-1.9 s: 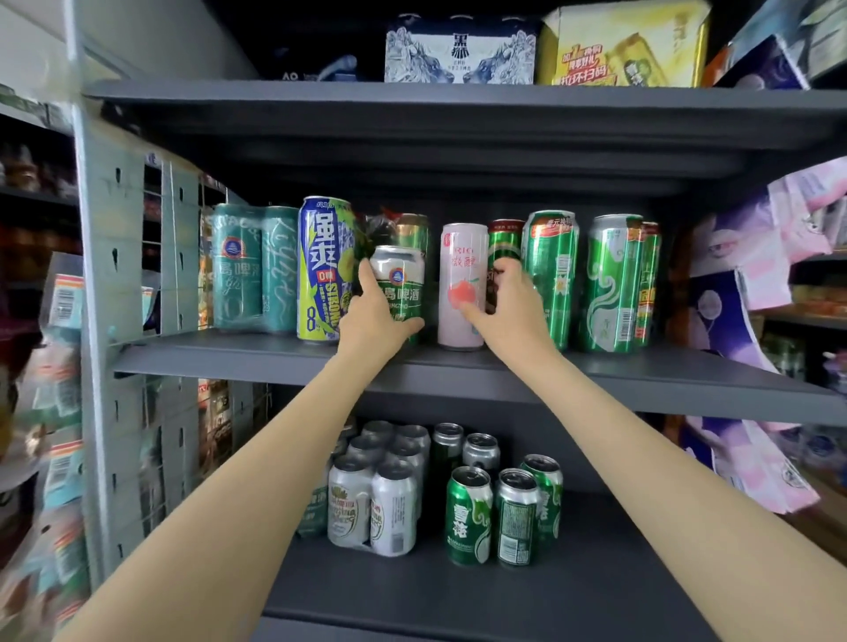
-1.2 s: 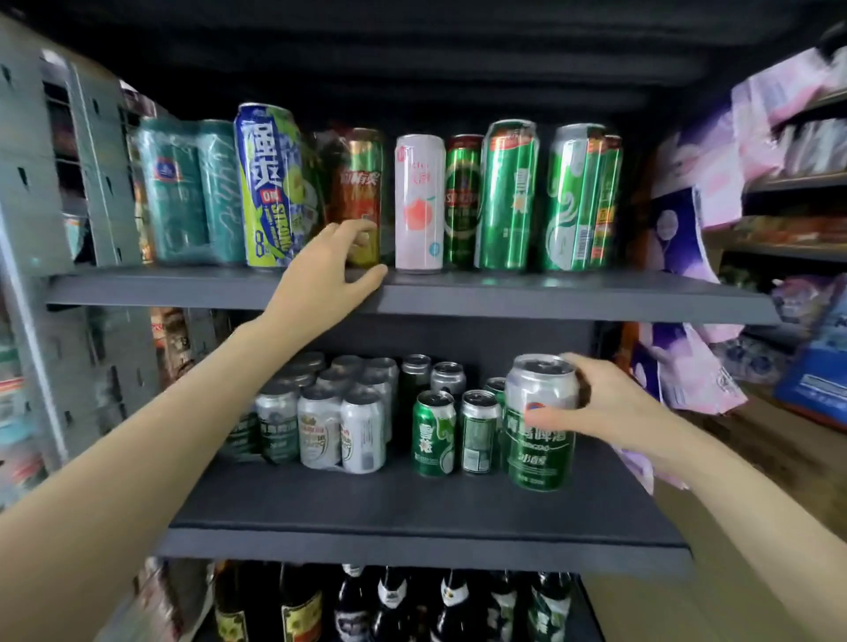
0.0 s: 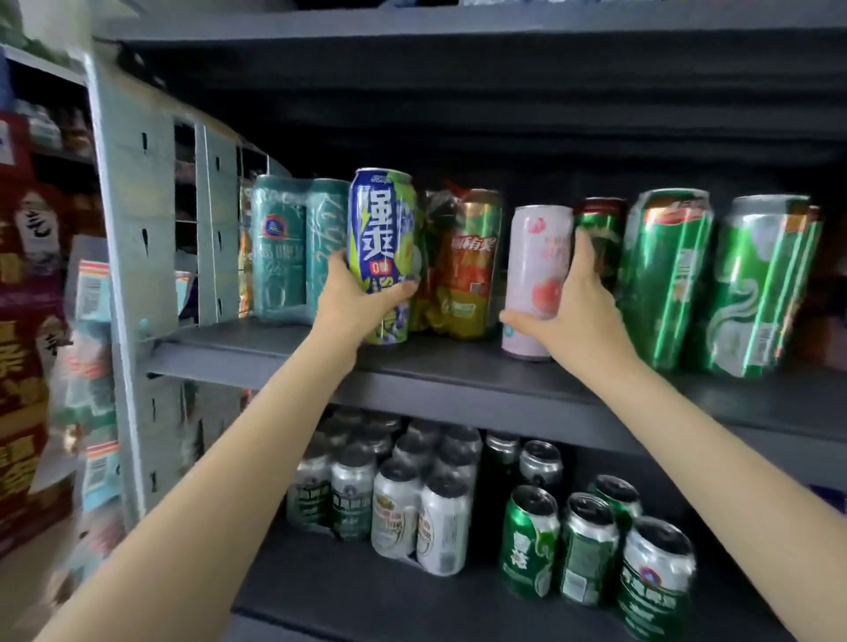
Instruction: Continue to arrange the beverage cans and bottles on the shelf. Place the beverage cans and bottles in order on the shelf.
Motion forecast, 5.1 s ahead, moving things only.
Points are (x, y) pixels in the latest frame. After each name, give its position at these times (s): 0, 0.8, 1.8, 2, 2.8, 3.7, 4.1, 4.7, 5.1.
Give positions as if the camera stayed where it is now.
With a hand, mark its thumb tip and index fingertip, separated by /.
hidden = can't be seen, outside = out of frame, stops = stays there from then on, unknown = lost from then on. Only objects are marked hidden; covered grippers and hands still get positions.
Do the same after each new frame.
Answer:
pink peach RIO can: (537, 281) (550, 310) outside outside outside outside stops
blue-lime Strong grape can: (383, 254) (372, 248) (372, 248) (372, 248) (372, 248) (372, 248) (374, 271) outside outside
left hand: (419, 285)/(366, 253) (367, 314)/(345, 270) outside outside outside (156, 85)/(200, 66) (71, 154)/(135, 143) outside outside
right hand: (502, 312)/(577, 225) (519, 347)/(545, 313) outside outside outside (318, 143)/(369, 149) (337, 239)/(405, 249) outside outside

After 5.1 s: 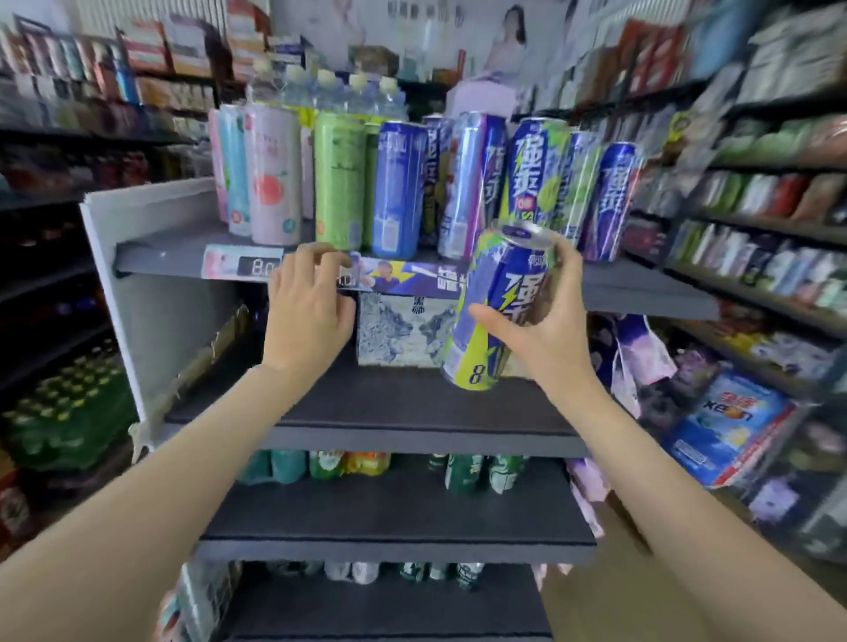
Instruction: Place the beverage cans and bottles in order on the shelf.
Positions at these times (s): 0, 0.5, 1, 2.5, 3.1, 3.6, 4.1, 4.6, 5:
blue-lime Strong grape can: (498, 306) (610, 183) (598, 194) hidden hidden hidden hidden hidden hidden
tall green beer can: (463, 473) (463, 473) (463, 473) (465, 433) (421, 426) (406, 416) (408, 410) (409, 403) (409, 403)
tall green-silver beer can: (506, 473) (506, 473) (506, 473) (510, 424) (521, 408) (533, 399) stops
short silver-green beer can: hidden hidden hidden hidden (470, 463) (464, 453) (456, 458) (468, 528) (457, 609)
left hand: (336, 297)/(338, 272) (457, 229)/(453, 210) (460, 229)/(457, 200) (477, 477)/(442, 445) (439, 481)/(400, 452) (422, 475)/(388, 450) (421, 475)/(389, 448) (406, 490)/(391, 490) (386, 578)/(391, 565)
right hand: (469, 307)/(532, 241) (590, 151)/(661, 93) (583, 228)/(612, 189) (485, 479)/(515, 448) (489, 483)/(524, 458) (447, 474)/(461, 435) (447, 477)/(454, 436) (467, 541)/(470, 513) (435, 636)/(455, 596)

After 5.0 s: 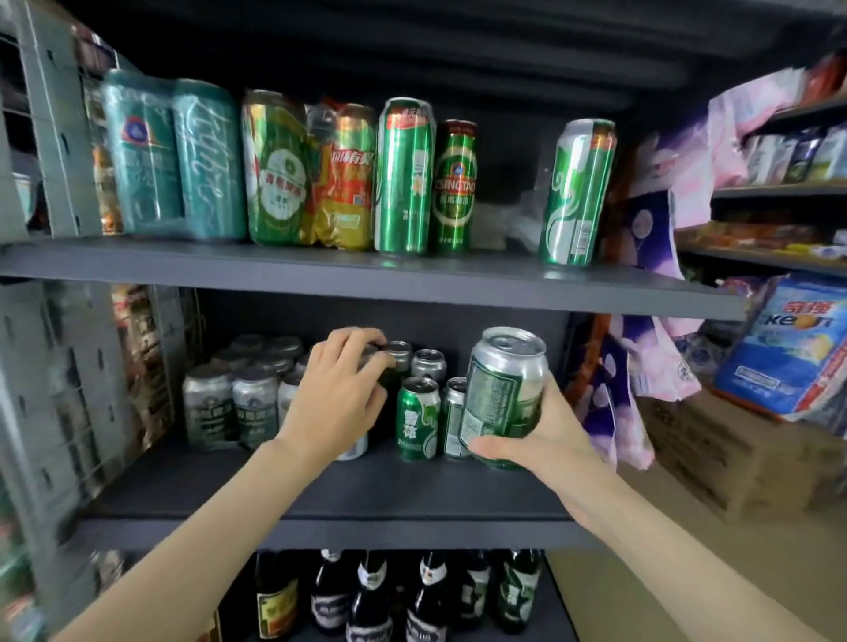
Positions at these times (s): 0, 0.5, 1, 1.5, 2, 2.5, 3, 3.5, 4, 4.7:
tall green-silver beer can: (578, 193) (578, 193) (578, 193) (578, 193) (578, 193) (565, 204) (514, 189) (520, 213) stops
short silver-green beer can: (503, 394) (459, 436) (449, 441) (433, 431) stops
left hand: (369, 376)/(378, 363) (317, 491)/(327, 464) (315, 493)/(323, 472) (313, 497)/(321, 474) (382, 311)/(396, 304) (432, 235)/(414, 206) (415, 258)/(413, 258) (415, 418)/(434, 396) (416, 457)/(434, 426) outside
right hand: (464, 450)/(497, 379) (432, 469)/(484, 428) (439, 481)/(466, 468) (433, 470)/(454, 442) (574, 307)/(573, 289) (542, 250)/(588, 218) (497, 252)/(542, 213) (522, 368)/(526, 337) (519, 467)/(522, 425) outside

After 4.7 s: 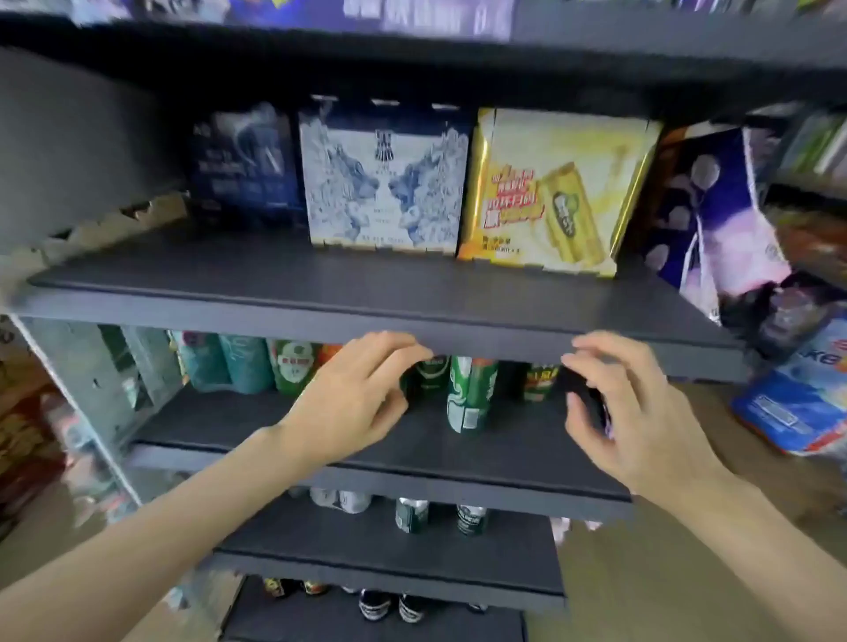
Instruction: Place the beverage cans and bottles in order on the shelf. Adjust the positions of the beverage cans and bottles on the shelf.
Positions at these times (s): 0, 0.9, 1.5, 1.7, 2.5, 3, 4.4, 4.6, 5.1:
left hand: (396, 383)/(425, 356) outside outside outside outside outside outside outside outside
right hand: (575, 382)/(566, 349) outside outside outside outside (653, 19)/(658, 11) outside outside outside

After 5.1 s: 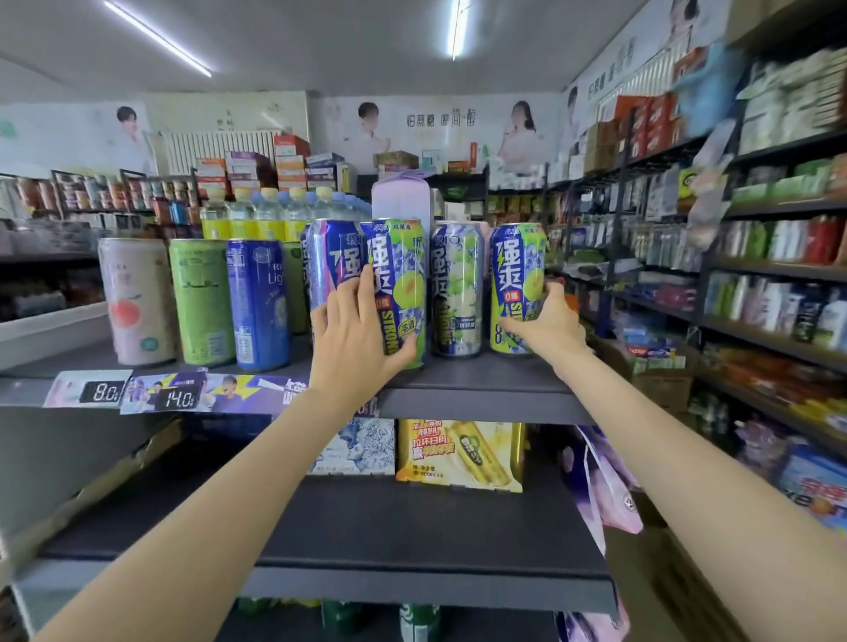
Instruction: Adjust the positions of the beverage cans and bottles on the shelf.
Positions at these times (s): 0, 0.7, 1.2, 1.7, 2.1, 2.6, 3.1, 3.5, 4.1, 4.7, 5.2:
blue-lime Strong grape can: (517, 289) (494, 284) stops
green-blue Strong grape can: (396, 291) (396, 291) (396, 291) (396, 291) (387, 294) (430, 290) (437, 287) (428, 285) (399, 271) stops
purple-blue Strong can: (333, 265) (333, 265) (333, 265) (333, 265) (333, 265) (337, 285) (334, 287) (333, 290) (327, 287) (329, 291) (360, 294)
blue, red and silver Strong can: (457, 290) (457, 290) (454, 274) (450, 274) (383, 288) (383, 288) (383, 288) (383, 288) (383, 288) (416, 296) (506, 298)
left hand: (410, 331)/(362, 284) (392, 307)/(347, 242) (394, 312)/(344, 246) (391, 310)/(343, 243) (393, 310)/(343, 244) (356, 307)/(330, 243) (355, 309)/(304, 244) (348, 333)/(302, 257) (334, 332)/(298, 263) (336, 332)/(301, 259) (361, 337)/(332, 265)
right hand: (501, 317)/(535, 294) (457, 320)/(486, 256) (455, 324)/(444, 250) (462, 323)/(454, 250) (424, 327)/(467, 271) (406, 338)/(463, 286) (435, 333)/(480, 303) (438, 332)/(476, 304) (400, 305)/(436, 277) (398, 321)/(448, 261) (482, 313)/(535, 247)

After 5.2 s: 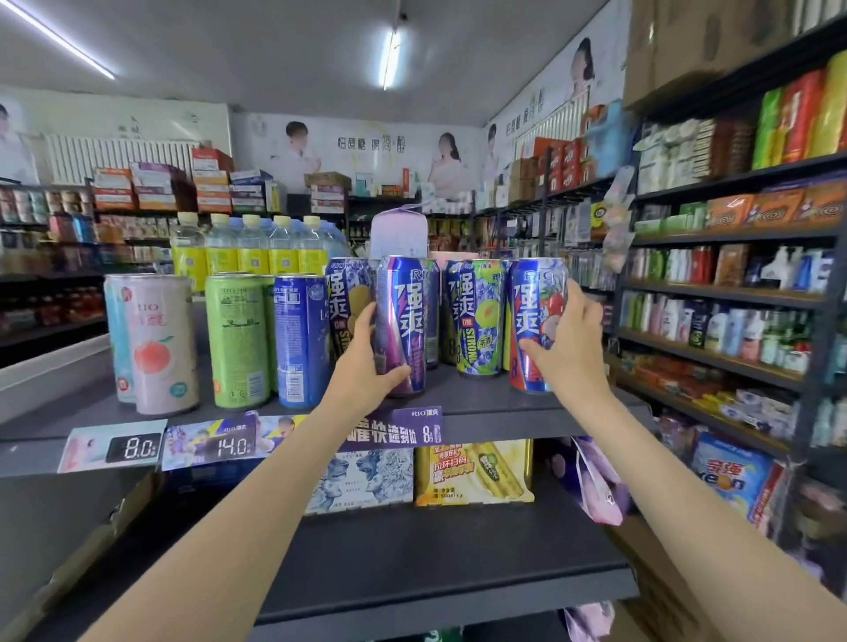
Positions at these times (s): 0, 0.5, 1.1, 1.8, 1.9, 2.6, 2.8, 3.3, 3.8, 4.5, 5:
purple-blue Strong can: (402, 324) (414, 322) (426, 319) (425, 317) (427, 317) (428, 315) (429, 318) (431, 315) (438, 317) stops
blue, red and silver Strong can: (537, 324) (537, 324) (537, 324) (537, 324) (537, 324) (537, 324) (537, 324) (537, 324) (536, 314) (423, 324) (404, 320)
dark blue Strong lemon can: (349, 302) (354, 306) (349, 309) (352, 309) (352, 309) (369, 311) stops
left hand: (408, 366)/(373, 297) (382, 366)/(374, 322) (387, 369)/(369, 325) (387, 371)/(371, 326) (389, 373)/(372, 330) (380, 361)/(342, 321) (380, 357)/(348, 337) (383, 353)/(354, 340) (388, 363)/(371, 332) (368, 360)/(358, 323) (424, 372)/(381, 340)
right hand: (521, 339)/(564, 281) (392, 364)/(425, 323) (434, 354)/(438, 280) (441, 351)/(441, 286) (440, 353)/(440, 290) (420, 342)/(442, 294) (423, 343)/(443, 297) (424, 339)/(442, 293) (512, 341)/(545, 293) (402, 364)/(439, 326) (444, 349)/(461, 320)

